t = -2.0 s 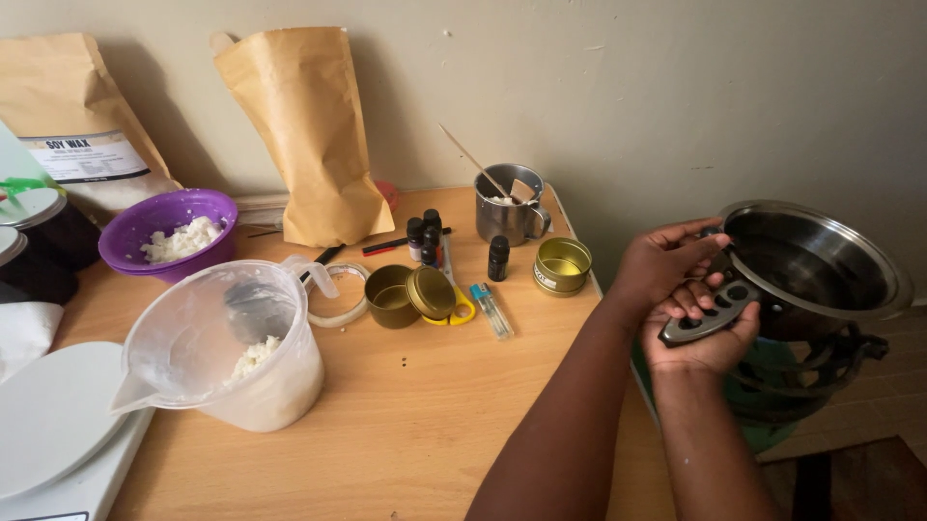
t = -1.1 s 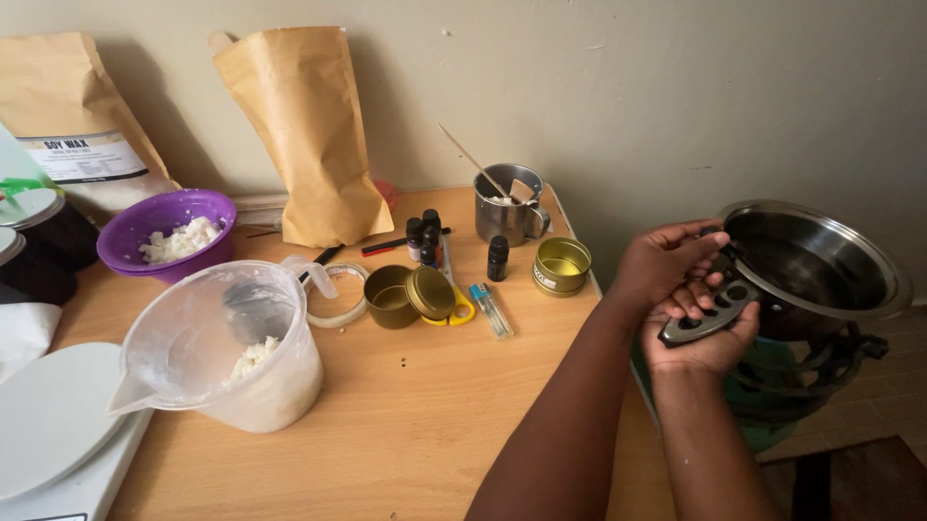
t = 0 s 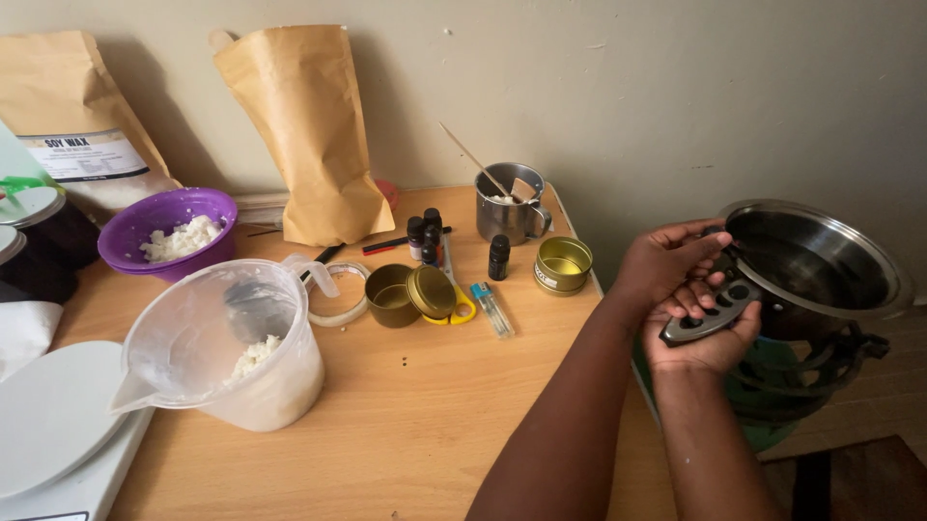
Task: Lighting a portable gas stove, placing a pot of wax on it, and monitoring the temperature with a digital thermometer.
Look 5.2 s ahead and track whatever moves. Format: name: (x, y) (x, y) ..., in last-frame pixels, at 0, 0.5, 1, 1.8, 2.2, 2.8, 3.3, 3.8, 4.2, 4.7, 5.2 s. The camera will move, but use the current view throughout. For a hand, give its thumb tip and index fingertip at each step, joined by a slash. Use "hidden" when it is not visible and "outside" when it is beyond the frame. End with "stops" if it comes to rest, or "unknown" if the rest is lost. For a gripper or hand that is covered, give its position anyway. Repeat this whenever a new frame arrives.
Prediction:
digital probe thermometer: (721, 242) (722, 242) (722, 241) (700, 202) (670, 192) (651, 210) (652, 210) (704, 204) (729, 224) (728, 232) (728, 235)
left hand: (728, 240)/(724, 222) (728, 242)/(726, 225) (726, 241)/(724, 225) (679, 223)/(674, 203) (677, 221)/(665, 196) (684, 225)/(681, 189) (685, 226)/(682, 191) (687, 225)/(694, 203) (705, 216)/(726, 209) (724, 232)/(737, 235) (727, 245)/(741, 233)

